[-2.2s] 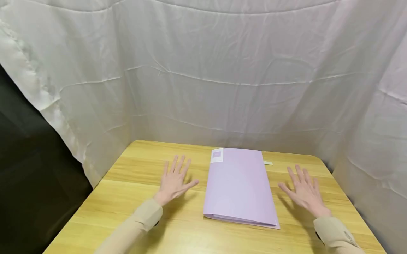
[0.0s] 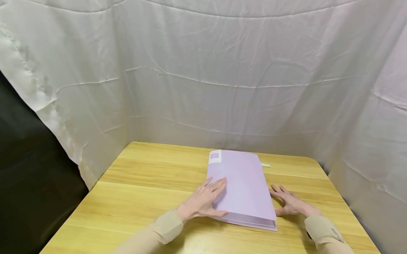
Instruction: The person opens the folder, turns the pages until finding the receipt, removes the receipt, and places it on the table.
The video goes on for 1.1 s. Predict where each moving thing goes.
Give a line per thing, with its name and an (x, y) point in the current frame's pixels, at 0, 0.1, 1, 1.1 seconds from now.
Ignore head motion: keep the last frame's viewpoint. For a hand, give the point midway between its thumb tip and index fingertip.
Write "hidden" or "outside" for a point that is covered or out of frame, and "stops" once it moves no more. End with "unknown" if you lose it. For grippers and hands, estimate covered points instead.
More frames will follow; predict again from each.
lilac folder: (238, 185) (239, 184) (229, 182) (227, 182)
left hand: (227, 197) (228, 195) (221, 173) (220, 172)

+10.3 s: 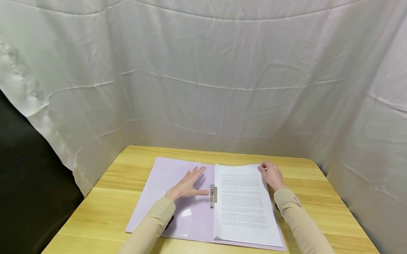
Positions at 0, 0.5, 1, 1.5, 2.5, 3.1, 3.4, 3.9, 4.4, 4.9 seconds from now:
fully printed white page: (243, 202) (243, 202) (243, 201) (244, 200) (244, 200) (243, 200) (243, 199) (243, 198) (240, 197) (236, 196)
left hand: (208, 179) (207, 179) (207, 179) (206, 178) (203, 176) (198, 175) (196, 174) stops
right hand: (261, 167) (260, 167) (259, 168) (258, 168) (258, 175) (258, 167) (260, 167) (262, 164) (252, 167) (247, 168)

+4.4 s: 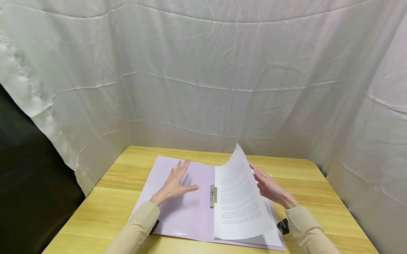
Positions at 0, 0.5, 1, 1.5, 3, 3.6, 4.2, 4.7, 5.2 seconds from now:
fully printed white page: (240, 197) (236, 196) (231, 195) (221, 192) (200, 194) stops
left hand: (195, 172) (198, 172) (202, 169) (209, 167) (192, 177) (184, 184) (184, 186) (188, 183) (191, 184)
right hand: (251, 167) (247, 168) (240, 169) (234, 171) (242, 177) (248, 176) (251, 174) stops

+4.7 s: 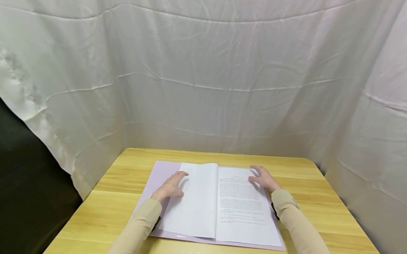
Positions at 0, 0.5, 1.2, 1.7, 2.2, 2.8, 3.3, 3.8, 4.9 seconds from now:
mostly printed white page: (243, 205) (243, 205) (243, 203) (244, 202) (243, 202) (244, 200) (244, 198) (242, 196) (229, 194)
left hand: (187, 185) (189, 185) (195, 188) (196, 187) (196, 182) (192, 176) (192, 173) (194, 173) (210, 172)
right hand: (250, 172) (252, 172) (256, 170) (258, 170) (253, 166) (257, 167) (257, 166) (253, 168) (236, 172)

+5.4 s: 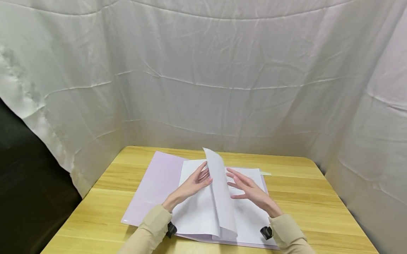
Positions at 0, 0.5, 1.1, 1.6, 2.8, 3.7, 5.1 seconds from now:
mostly printed white page: (221, 193) (213, 191) (205, 192) (198, 194) (194, 198) stops
left hand: (210, 170) (208, 172) (197, 174) (188, 176) (183, 183) (188, 185) (193, 189)

